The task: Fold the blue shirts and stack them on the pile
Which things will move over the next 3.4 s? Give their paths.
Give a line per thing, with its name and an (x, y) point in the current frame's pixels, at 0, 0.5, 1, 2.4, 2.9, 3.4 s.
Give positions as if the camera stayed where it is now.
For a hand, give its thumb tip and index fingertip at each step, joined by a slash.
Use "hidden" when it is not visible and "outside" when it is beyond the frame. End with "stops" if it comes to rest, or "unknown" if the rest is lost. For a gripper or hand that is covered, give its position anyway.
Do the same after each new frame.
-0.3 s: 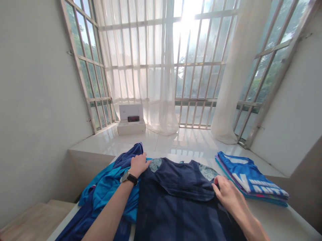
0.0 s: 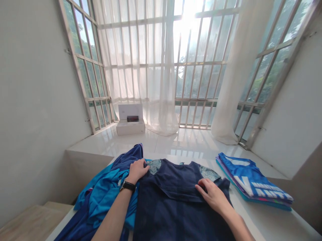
navy T-shirt with patterned shoulders: (179, 201) (179, 200) (179, 200) (190, 224) outside outside
left hand: (148, 165)/(146, 165) (149, 164)/(145, 161) (148, 159)/(152, 157) (152, 199)/(152, 198) outside outside
right hand: (197, 183)/(198, 185) (198, 183)/(199, 186) (199, 199)/(200, 189) (242, 219)/(240, 211) unknown

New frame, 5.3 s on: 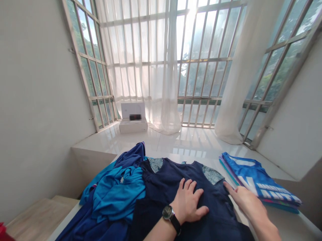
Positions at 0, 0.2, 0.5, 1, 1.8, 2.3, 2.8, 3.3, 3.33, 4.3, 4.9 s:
navy T-shirt with patterned shoulders: hidden (184, 206) (185, 207) (184, 210) (178, 206) (180, 201) (177, 198) (176, 198) (176, 198) (181, 206) (177, 210)

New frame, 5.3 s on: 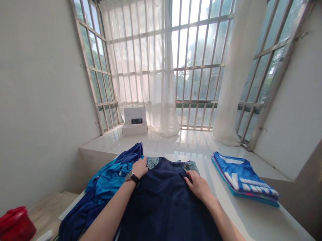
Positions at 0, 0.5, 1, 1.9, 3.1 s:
navy T-shirt with patterned shoulders: (166, 201) (167, 201) (172, 203) (172, 197) (170, 196)
left hand: (145, 166)/(147, 160) (145, 159)/(147, 156) (164, 171)/(165, 162) (161, 168)/(162, 160) (166, 169)/(165, 162)
right hand: (187, 177)/(186, 176) (187, 177)/(186, 177) (187, 177)/(186, 177) (183, 179)/(186, 169) (184, 176)/(185, 167)

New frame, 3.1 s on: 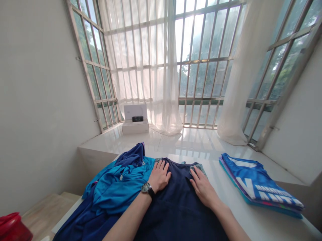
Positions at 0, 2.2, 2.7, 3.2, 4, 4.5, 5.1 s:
navy T-shirt with patterned shoulders: (176, 202) (181, 220) (188, 230) outside (194, 211) (192, 204) (191, 205)
left hand: (171, 173)/(169, 164) outside/(139, 227) unknown

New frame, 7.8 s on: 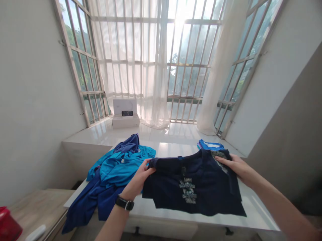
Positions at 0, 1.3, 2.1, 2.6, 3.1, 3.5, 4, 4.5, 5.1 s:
navy T-shirt with patterned shoulders: (191, 184) (188, 184) (193, 184) (194, 183) (192, 182) (192, 184) (196, 182) (199, 181) (196, 184)
left hand: (157, 168)/(156, 160) (162, 160)/(160, 157) unknown

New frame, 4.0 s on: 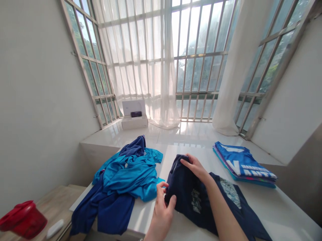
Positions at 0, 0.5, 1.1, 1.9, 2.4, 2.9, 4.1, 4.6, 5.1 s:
navy T-shirt with patterned shoulders: (209, 199) (213, 199) (209, 203) (197, 196) (189, 198) (188, 197) (181, 173) (184, 183) (187, 185)
left hand: (172, 194)/(168, 186) (188, 192)/(178, 171) (186, 187)/(186, 180) (177, 165)/(177, 159) (171, 194)/(167, 184) (178, 195)/(175, 179) (164, 183)/(169, 179) (174, 174)/(175, 172) (181, 174)/(175, 170)
right hand: (181, 159)/(184, 162) (184, 156)/(185, 154) (184, 156)/(184, 150) (212, 190)/(214, 191) (203, 194)/(206, 190) (201, 190)/(198, 176) (205, 182)/(198, 182) (208, 190)/(203, 189) (196, 181)/(203, 183)

